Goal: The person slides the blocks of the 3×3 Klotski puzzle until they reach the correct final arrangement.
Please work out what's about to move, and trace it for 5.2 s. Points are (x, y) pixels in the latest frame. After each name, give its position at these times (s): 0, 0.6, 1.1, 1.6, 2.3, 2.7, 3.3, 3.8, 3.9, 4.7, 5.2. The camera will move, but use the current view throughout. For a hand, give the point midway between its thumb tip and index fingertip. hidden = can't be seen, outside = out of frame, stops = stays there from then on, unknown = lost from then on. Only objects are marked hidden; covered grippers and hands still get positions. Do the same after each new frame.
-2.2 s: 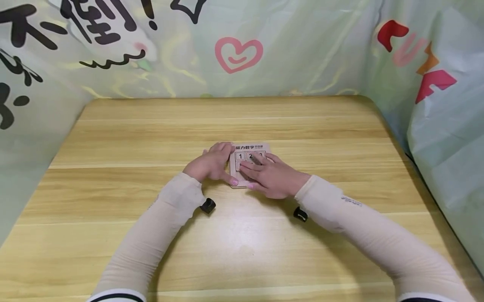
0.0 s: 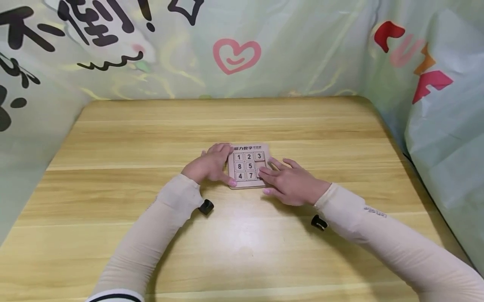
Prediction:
number 4 puzzle tile: (240, 176) (240, 176) (240, 176) (240, 176) (240, 176) (251, 177) stops
number 7 puzzle tile: (250, 176) (250, 176) (250, 176) (250, 176) (250, 168) (250, 167) (250, 167) (249, 167) (241, 167) stops
number 8 puzzle tile: (240, 166) (240, 166) (240, 166) (240, 166) (240, 166) (240, 166) (240, 176) stops
right hand: (264, 184) (265, 186) (266, 187) (261, 180) (255, 179) (255, 183) (245, 181) (251, 176) (248, 177) (261, 177) (267, 176)

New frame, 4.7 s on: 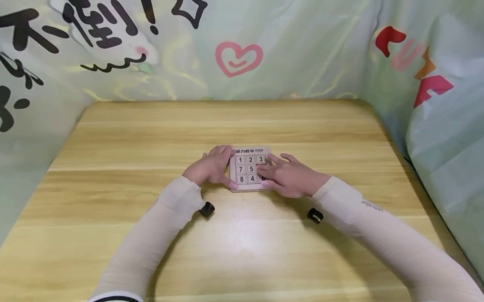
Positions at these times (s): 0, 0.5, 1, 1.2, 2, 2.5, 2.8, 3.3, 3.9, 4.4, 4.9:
number 4 puzzle tile: (252, 179) (252, 179) (259, 178) (262, 179) hidden hidden hidden hidden (265, 178) (250, 177) (250, 177)
number 5 puzzle tile: (251, 169) (251, 169) (251, 169) (251, 169) (253, 178) (253, 179) (253, 179) (253, 179) (242, 179) stops
number 7 puzzle tile: (241, 169) (241, 169) (241, 169) (241, 169) (241, 169) (247, 169) (251, 169) (251, 169) (251, 169) (251, 169) (261, 169)
number 8 puzzle tile: (241, 180) (241, 180) (241, 180) (241, 180) (241, 180) (241, 180) (242, 179) (247, 169) stops
right hand: (263, 179) (268, 179) (262, 189) (268, 186) (251, 186) (254, 180) (249, 187) (258, 188) (268, 188) (268, 185) (266, 177)

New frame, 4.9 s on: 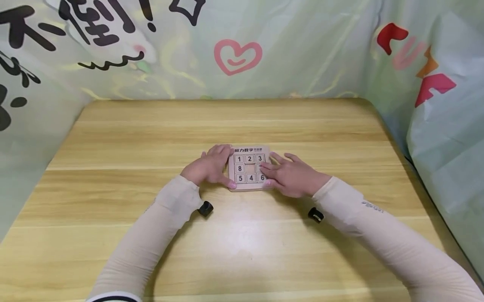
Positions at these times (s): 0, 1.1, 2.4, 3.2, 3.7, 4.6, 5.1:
number 5 puzzle tile: (240, 178) hidden (249, 169) (250, 168) (250, 168) (250, 168) (260, 168)
number 8 puzzle tile: (240, 169) (240, 169) (240, 169) (248, 178) (240, 178) stops
right hand: (265, 176) (245, 175) (254, 177) (254, 188) (265, 175) (267, 181) (264, 175)

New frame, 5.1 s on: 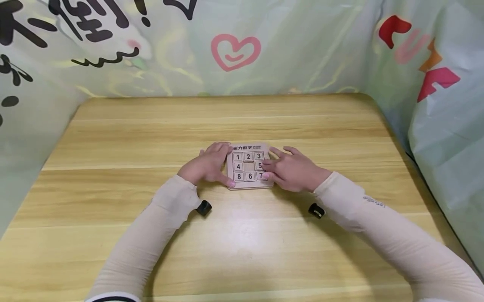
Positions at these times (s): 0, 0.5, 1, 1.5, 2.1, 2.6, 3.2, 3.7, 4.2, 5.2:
number 5 puzzle tile: (259, 166) (260, 167) (260, 168) (261, 176) (261, 176) (261, 176) (261, 176) (261, 176) (261, 176) hidden
number 6 puzzle tile: (250, 176) (249, 166) (249, 166) (259, 166) hidden hidden hidden hidden hidden hidden
right hand: (264, 173) (259, 178) (262, 178) (262, 174) (246, 184) (254, 174) (261, 172) unknown

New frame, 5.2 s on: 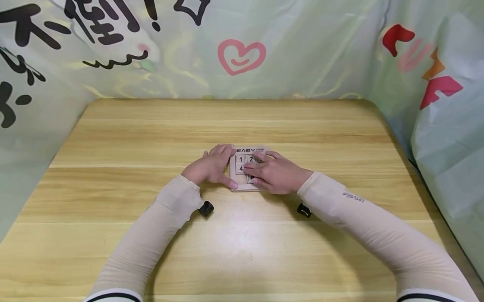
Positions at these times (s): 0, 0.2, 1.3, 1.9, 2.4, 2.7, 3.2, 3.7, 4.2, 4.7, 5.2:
number 4 puzzle tile: (240, 169) (240, 169) (240, 169) (243, 179) (252, 180) (252, 177) (252, 173) (252, 169) stops
number 5 puzzle tile: hidden hidden hidden hidden hidden hidden hidden hidden (261, 181) (257, 181) (251, 177)
number 7 puzzle tile: hidden hidden (242, 169) (241, 169) (241, 169) (242, 176) (244, 181) (244, 181) (244, 181) (249, 179) (242, 178)
number 8 puzzle tile: (251, 179) (251, 179) (251, 179) (251, 179) (251, 179) (251, 179) (242, 175) stops
right hand: (252, 177) (251, 177) (249, 181) (250, 185) (256, 183) (248, 186) (248, 181) (255, 182) (265, 186) (260, 189) (265, 182)

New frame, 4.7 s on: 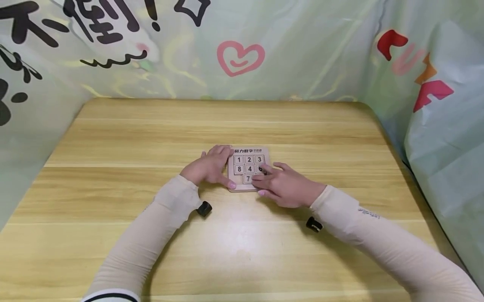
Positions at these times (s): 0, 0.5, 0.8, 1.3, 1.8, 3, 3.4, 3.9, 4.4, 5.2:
number 4 puzzle tile: (250, 169) (250, 169) (250, 169) (259, 169) hidden (261, 168) stops
number 6 puzzle tile: (260, 169) (261, 170) hidden hidden hidden (262, 178) stops
right hand: (258, 189) (263, 183) (260, 185) (260, 182) (246, 186) (269, 178) (269, 177) (268, 175) (263, 171) (261, 173)

